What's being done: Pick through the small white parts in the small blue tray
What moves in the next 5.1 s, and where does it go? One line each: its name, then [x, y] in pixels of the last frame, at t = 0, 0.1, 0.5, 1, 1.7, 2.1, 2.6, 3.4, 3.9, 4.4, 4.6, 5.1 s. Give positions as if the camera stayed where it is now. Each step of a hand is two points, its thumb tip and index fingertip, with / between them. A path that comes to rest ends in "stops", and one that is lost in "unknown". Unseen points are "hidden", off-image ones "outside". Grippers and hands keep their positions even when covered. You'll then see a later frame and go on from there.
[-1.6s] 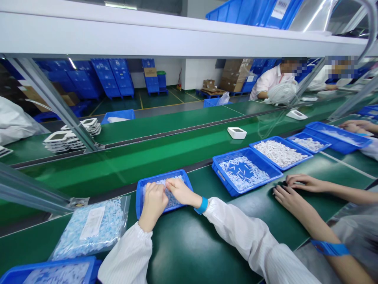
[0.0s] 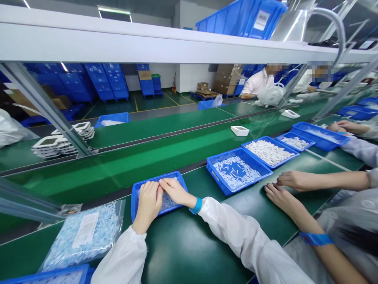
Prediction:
small white plastic part: [159, 182] [158, 182] [201, 161] hidden hidden hidden hidden hidden hidden hidden hidden hidden
left hand: [160, 187]/[161, 192] [160, 187]/[161, 191] [156, 188]/[159, 185] [153, 195]/[157, 194] [152, 195]/[155, 196] [150, 192]/[151, 195] [150, 191]/[152, 192] [159, 187]/[160, 183] [159, 187]/[161, 188] [158, 188]/[161, 188] [157, 189]/[161, 190] [156, 190]/[161, 193]
right hand: [159, 181]/[165, 191] [159, 181]/[164, 191] [204, 161]/[205, 166] [173, 187]/[170, 188] [170, 192]/[167, 192] [170, 191]/[167, 192] [168, 189]/[162, 188] [159, 183]/[159, 182] [159, 183]/[162, 187] [161, 183]/[163, 188] [164, 186]/[163, 190] [163, 188]/[162, 192]

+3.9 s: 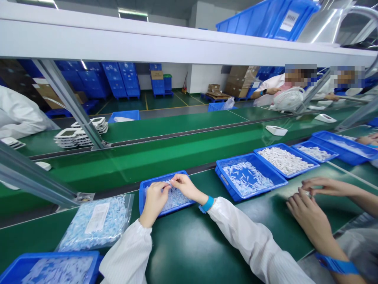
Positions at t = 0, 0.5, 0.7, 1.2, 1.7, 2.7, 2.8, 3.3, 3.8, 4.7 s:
left hand: [168, 185]/[170, 187] [168, 186]/[170, 187] [167, 186]/[170, 188] [165, 187]/[170, 191] [168, 184]/[170, 181] [164, 187]/[167, 190] [164, 187]/[166, 190] [163, 190]/[169, 193] [164, 192]/[169, 193] [166, 184]/[170, 182]
right hand: [169, 181]/[171, 185] [171, 182]/[173, 186] [173, 184]/[172, 188] [172, 186]/[172, 190] [171, 178]/[175, 183] [170, 182]/[170, 189] [170, 182]/[171, 189] [173, 186]/[172, 192] [173, 188]/[171, 193] [170, 183]/[171, 190]

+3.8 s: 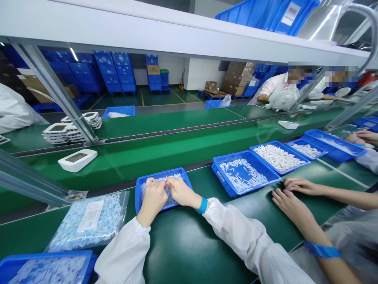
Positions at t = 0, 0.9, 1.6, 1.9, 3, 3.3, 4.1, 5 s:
left hand: [160, 188]/[166, 190] [162, 181]/[166, 178] [163, 181]/[165, 182] [160, 183]/[163, 187] [160, 187]/[166, 188] [162, 184]/[166, 185] [159, 187]/[163, 179] [158, 182]/[162, 182]
right hand: [170, 185]/[167, 189] [166, 180]/[167, 187] [168, 177]/[171, 187] [167, 179]/[167, 186] [168, 184]/[169, 192] [167, 180]/[168, 188] unknown

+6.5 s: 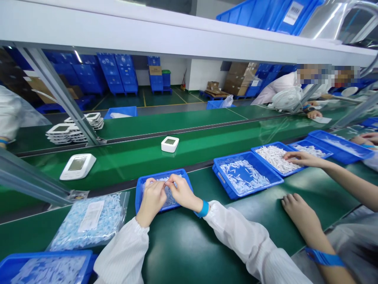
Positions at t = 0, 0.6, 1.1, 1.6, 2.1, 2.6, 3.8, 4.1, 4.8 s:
left hand: [161, 186]/[167, 188] [160, 188]/[166, 190] [165, 184]/[166, 182] [158, 188]/[164, 189] [159, 190]/[165, 191] [162, 184]/[166, 181] [163, 185]/[166, 185] [164, 182]/[164, 171] [158, 186]/[160, 181]

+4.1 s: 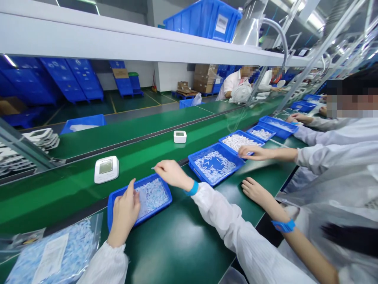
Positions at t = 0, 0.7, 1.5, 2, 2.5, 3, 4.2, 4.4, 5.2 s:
left hand: [136, 192]/[135, 180] [131, 198]/[134, 192] [129, 198]/[132, 199] [129, 192]/[133, 192] [132, 193]/[136, 191] [132, 194]/[135, 188] [138, 194]/[141, 194] [138, 194]/[141, 195] [135, 196]/[141, 199]

